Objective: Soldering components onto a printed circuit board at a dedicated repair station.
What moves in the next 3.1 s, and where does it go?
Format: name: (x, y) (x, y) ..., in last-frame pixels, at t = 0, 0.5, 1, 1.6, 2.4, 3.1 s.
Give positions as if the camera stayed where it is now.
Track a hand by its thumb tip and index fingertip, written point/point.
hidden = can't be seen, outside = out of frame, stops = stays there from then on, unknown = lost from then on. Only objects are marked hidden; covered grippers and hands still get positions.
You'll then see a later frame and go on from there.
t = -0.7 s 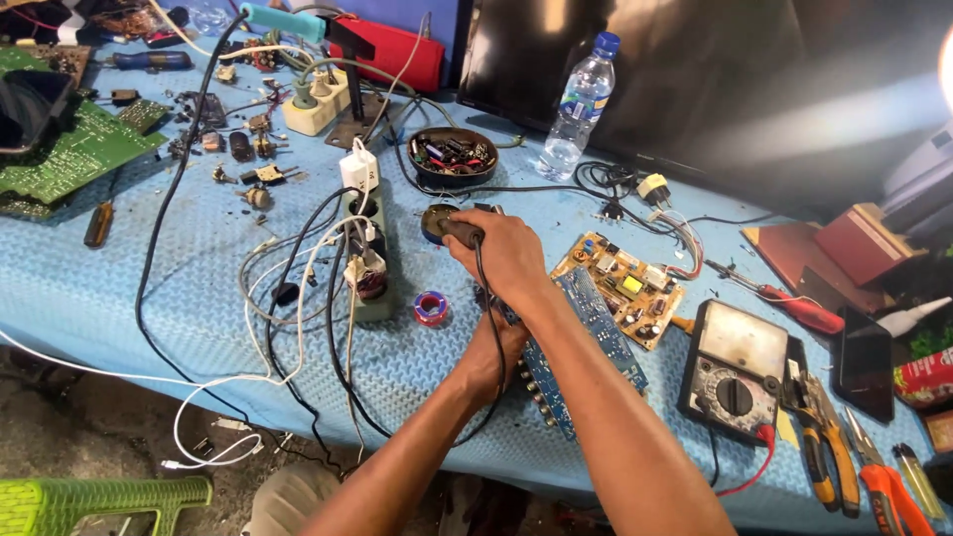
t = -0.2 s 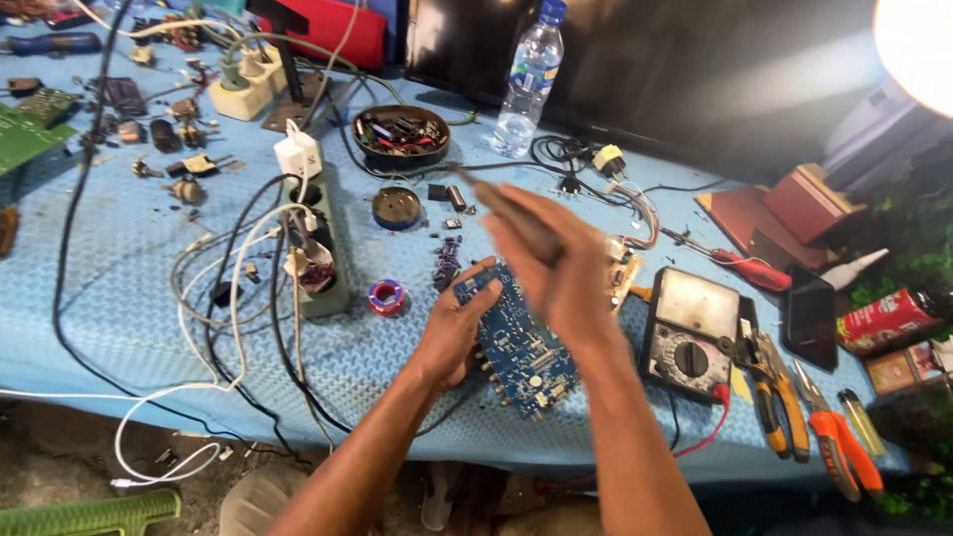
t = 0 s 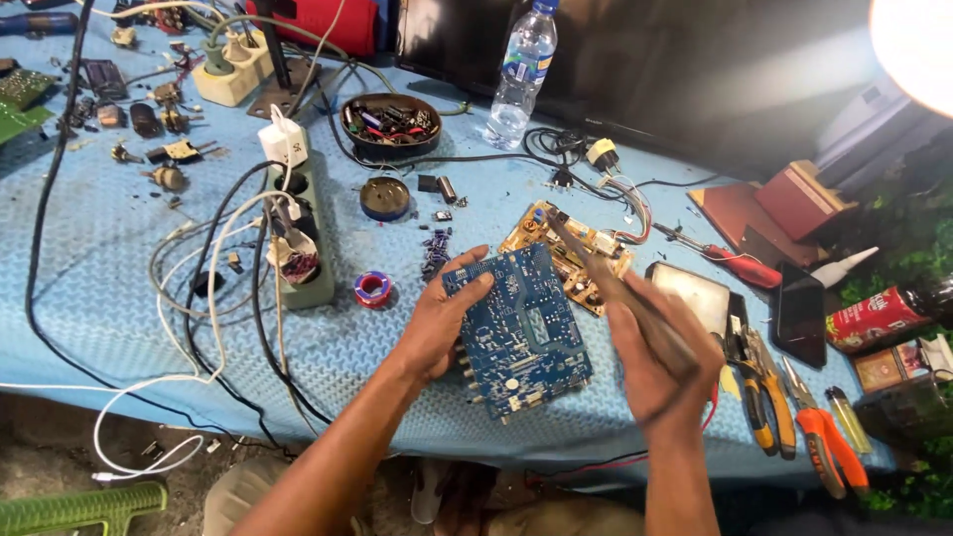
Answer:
wooden-handled soldering iron: (622, 295) (608, 361) (604, 345) (594, 351) (597, 352) (607, 352)
left hand: (483, 276)/(481, 249) (489, 275)/(492, 253) stops
right hand: (603, 305)/(622, 276) (604, 375)/(614, 350) (599, 365)/(612, 338) (588, 367)/(601, 343) (593, 370)/(605, 346) (605, 369)/(615, 346)

